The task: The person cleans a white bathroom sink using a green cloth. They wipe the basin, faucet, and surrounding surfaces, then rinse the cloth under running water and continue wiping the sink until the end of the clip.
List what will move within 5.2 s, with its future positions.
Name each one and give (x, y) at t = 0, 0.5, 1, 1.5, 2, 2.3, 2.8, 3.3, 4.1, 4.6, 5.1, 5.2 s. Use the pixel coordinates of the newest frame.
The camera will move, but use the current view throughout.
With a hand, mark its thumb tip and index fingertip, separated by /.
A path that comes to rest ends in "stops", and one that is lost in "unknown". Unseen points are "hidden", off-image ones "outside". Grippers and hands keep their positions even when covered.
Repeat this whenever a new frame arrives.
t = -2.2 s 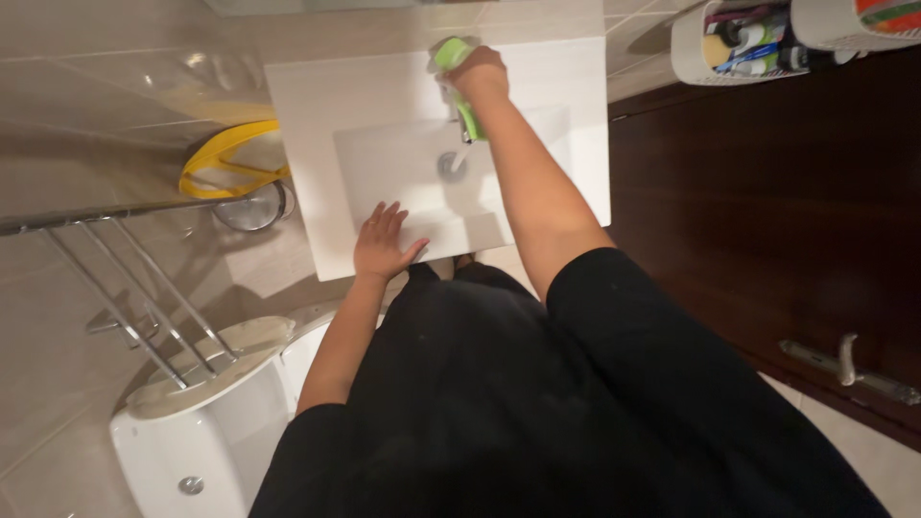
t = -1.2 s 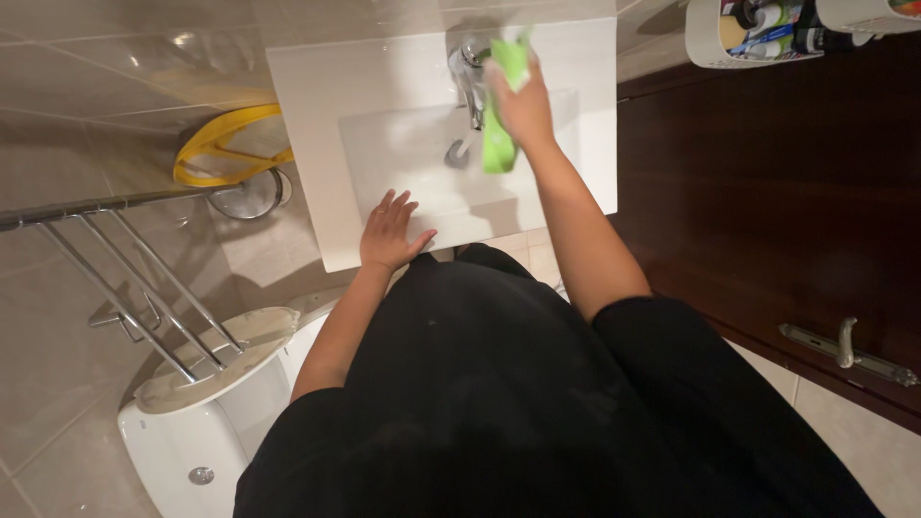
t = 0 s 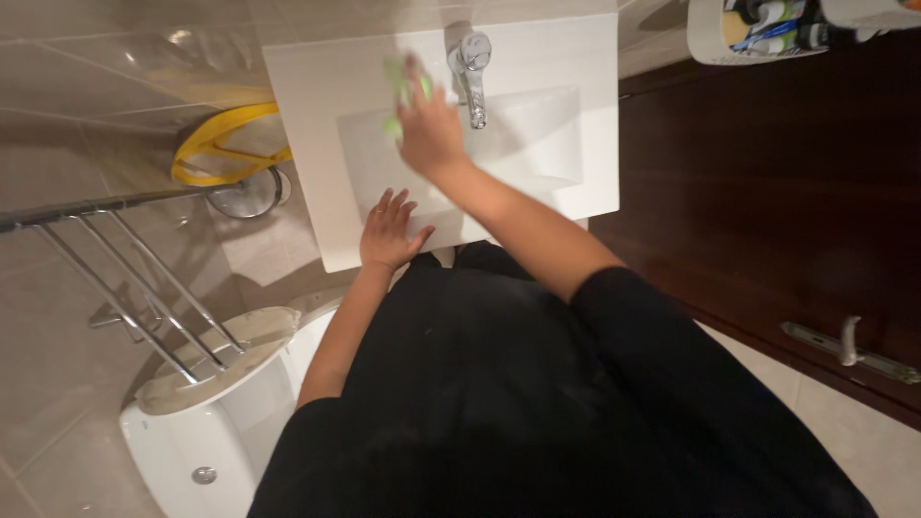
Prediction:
green cloth: (404, 95) (411, 73) (350, 92) (355, 113) (394, 208) (499, 203) (499, 200) (517, 202) (369, 248) (331, 117) (414, 79) (412, 88)
left hand: (430, 229)/(412, 207) (424, 233)/(404, 210) (387, 228)/(370, 211) (314, 222)/(300, 214) (356, 238)/(333, 231) (464, 236)/(442, 212) (453, 206)/(446, 217) (455, 209)/(443, 197) (404, 227)/(386, 207) (354, 85)/(321, 59) (468, 50)/(450, 32) (468, 67)/(461, 50)
right hand: (410, 139)/(405, 106) (389, 90)/(419, 52) (286, 112)/(265, 87) (301, 132)/(275, 104) (376, 258)/(348, 250) (485, 208)/(489, 203) (478, 223)/(477, 209) (484, 231)/(476, 207) (621, 213)/(615, 206) (615, 215)/(609, 209) (604, 206)/(600, 198) (604, 203)/(599, 195)

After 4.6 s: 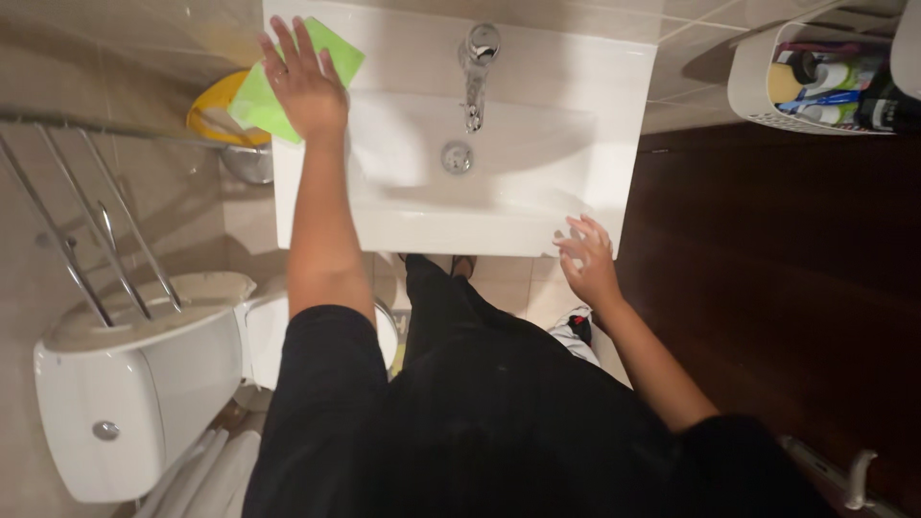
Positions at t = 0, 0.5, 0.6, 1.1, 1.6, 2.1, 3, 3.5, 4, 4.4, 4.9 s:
green cloth: (292, 81) (389, 65) (385, 74) (391, 83) (409, 77) (533, 99) (572, 102) (620, 123) (618, 135) (576, 170) (485, 204)
left hand: (323, 55)/(293, 20) (452, 50)/(436, 27) (449, 67)/(443, 47) (451, 85)/(443, 50) (444, 117)/(471, 99) (539, 120)/(575, 99) (459, 198)/(445, 172) (460, 198)/(446, 180) (457, 200)/(444, 186) (463, 199)/(448, 185) (462, 198)/(449, 179)
right hand: (564, 254)/(559, 245) (553, 241)/(550, 231) (554, 238)/(549, 228) (543, 227)/(540, 219) (532, 226)/(529, 217) (537, 202)/(534, 195) (573, 92)/(578, 65) (620, 111)/(639, 92) (613, 134)/(635, 95) (573, 168)/(570, 150) (496, 210)/(496, 193)

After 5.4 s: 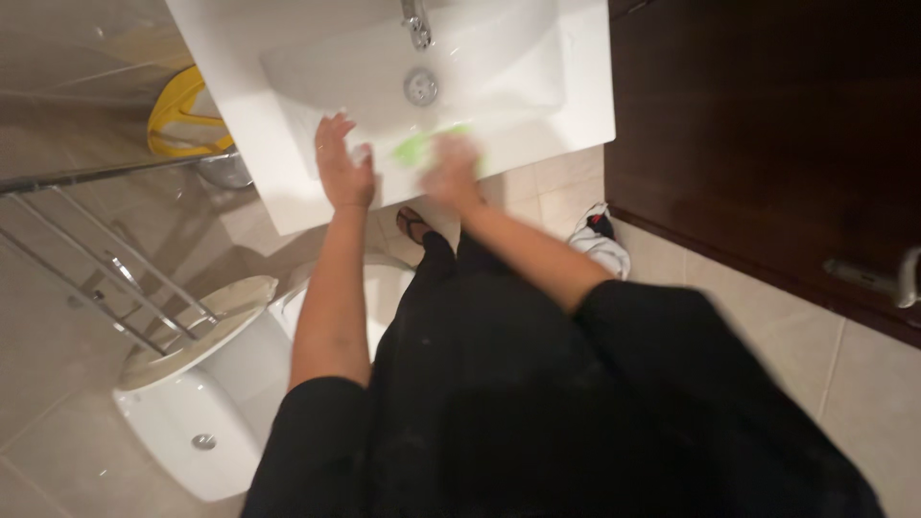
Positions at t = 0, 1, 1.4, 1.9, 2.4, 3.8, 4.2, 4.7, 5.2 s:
green cloth: (429, 148) (259, 96) (271, 127) (323, 163) (550, 3) outside (480, 1) (483, 39) (363, 61)
left hand: (366, 139)/(352, 125) (223, 252)/(226, 224) (224, 243)/(227, 220) (296, 179)/(257, 164) (407, 193)/(378, 142) (395, 206)/(377, 157) stops
right hand: (428, 171)/(436, 137) (246, 121)/(222, 94) (273, 153)/(255, 134) (333, 201)/(308, 181) (535, 43)/(531, 12) (486, 25)/outside (467, 34)/outside (472, 55)/(482, 28) (347, 80)/(361, 71)

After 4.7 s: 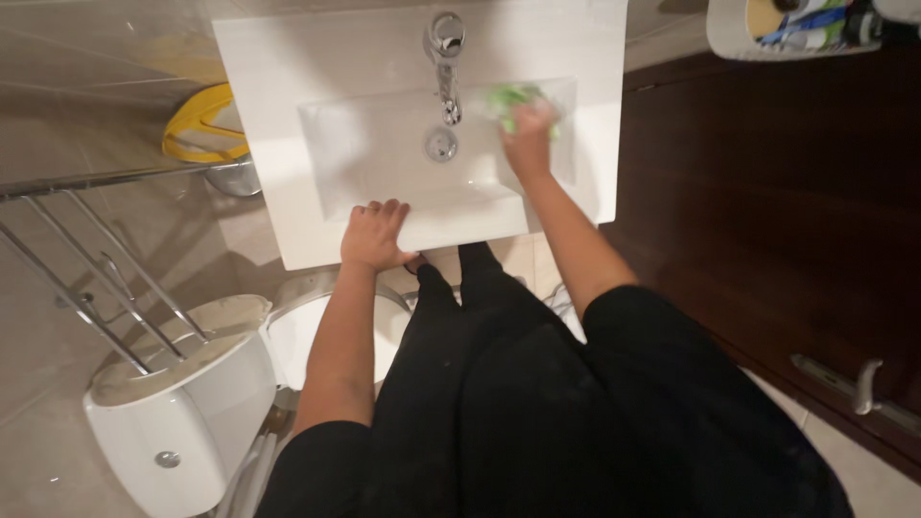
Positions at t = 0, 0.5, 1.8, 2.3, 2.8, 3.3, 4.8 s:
green cloth: (518, 107) (400, 110) (495, 161) (537, 96) (509, 107) (387, 182) (404, 124)
right hand: (506, 119)/(518, 97) (382, 125)/(396, 118) (503, 164)/(492, 153) (531, 117)/(529, 107) (510, 128)/(497, 113) (415, 197)/(399, 193) (418, 141)/(409, 134)

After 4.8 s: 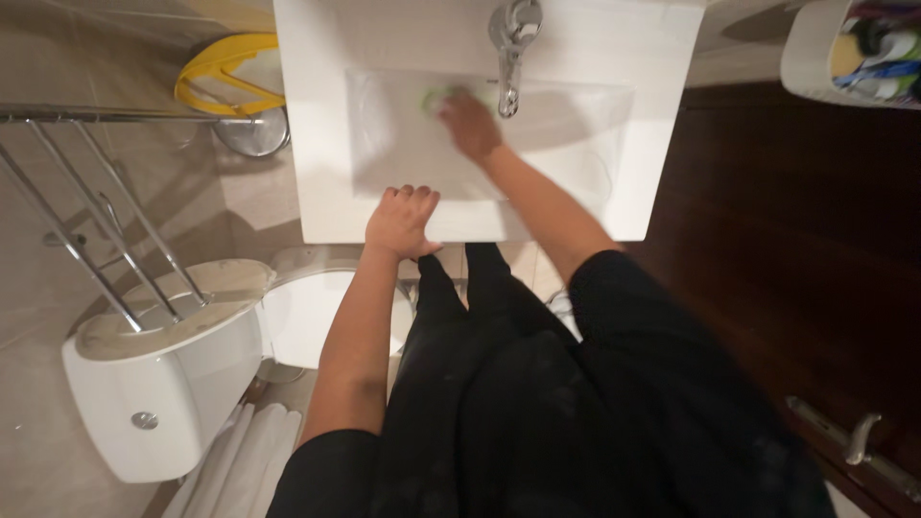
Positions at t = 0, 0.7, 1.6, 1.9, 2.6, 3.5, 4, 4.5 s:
green cloth: (446, 99) (455, 154) (555, 150) (577, 100) (510, 114) (480, 102) (462, 97) (546, 90)
left hand: (440, 243)/(436, 195) (441, 239)/(436, 189) (442, 238)/(436, 186) (445, 234)/(439, 184) (448, 237)/(443, 187) (450, 235)/(444, 184) stops
right hand: (458, 120)/(450, 110) (463, 162)/(447, 157) (559, 154)/(556, 149) (575, 129)/(575, 129) (506, 97)/(527, 81) (502, 83)/(497, 84) (489, 77)/(493, 72) (580, 76)/(588, 64)

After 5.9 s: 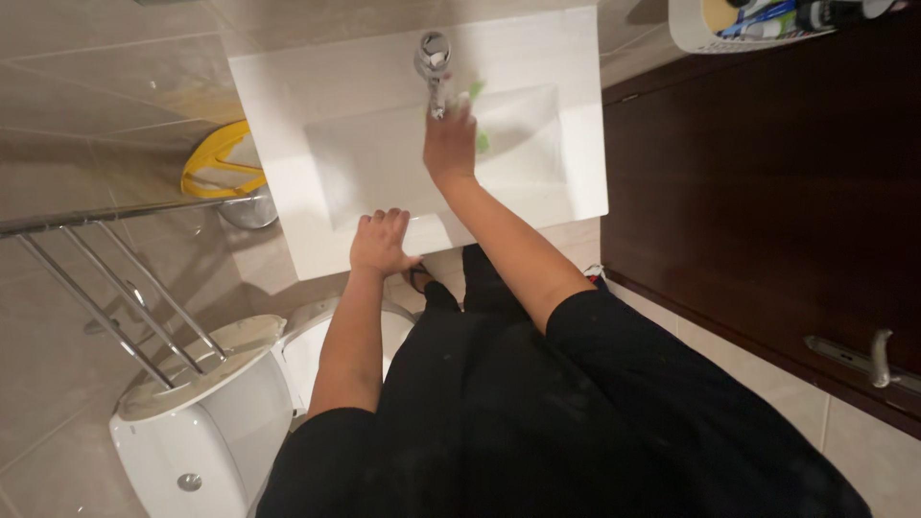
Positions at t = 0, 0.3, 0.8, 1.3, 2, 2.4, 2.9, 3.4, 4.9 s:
green cloth: (473, 115) (455, 86) (469, 148) (445, 161) (456, 160) (514, 158) (414, 162) (432, 165) (412, 173)
chrome faucet lever: (435, 49) (435, 49) (435, 49) (435, 49) (443, 59) (412, 61) stops
left hand: (418, 262)/(406, 219) (418, 263)/(407, 219) (417, 264)/(405, 222) (417, 264)/(406, 222) (430, 270)/(416, 227) (424, 220)/(402, 218) (394, 168)/(379, 163) (413, 133)/(406, 119) (409, 161)/(407, 136)
right hand: (438, 127)/(439, 91) (431, 124)/(427, 103) (450, 152)/(461, 133) (439, 109)/(435, 129) (447, 102)/(440, 123) (493, 155)/(484, 148) (410, 162)/(396, 151) (428, 161)/(414, 143) (438, 144)/(439, 138)

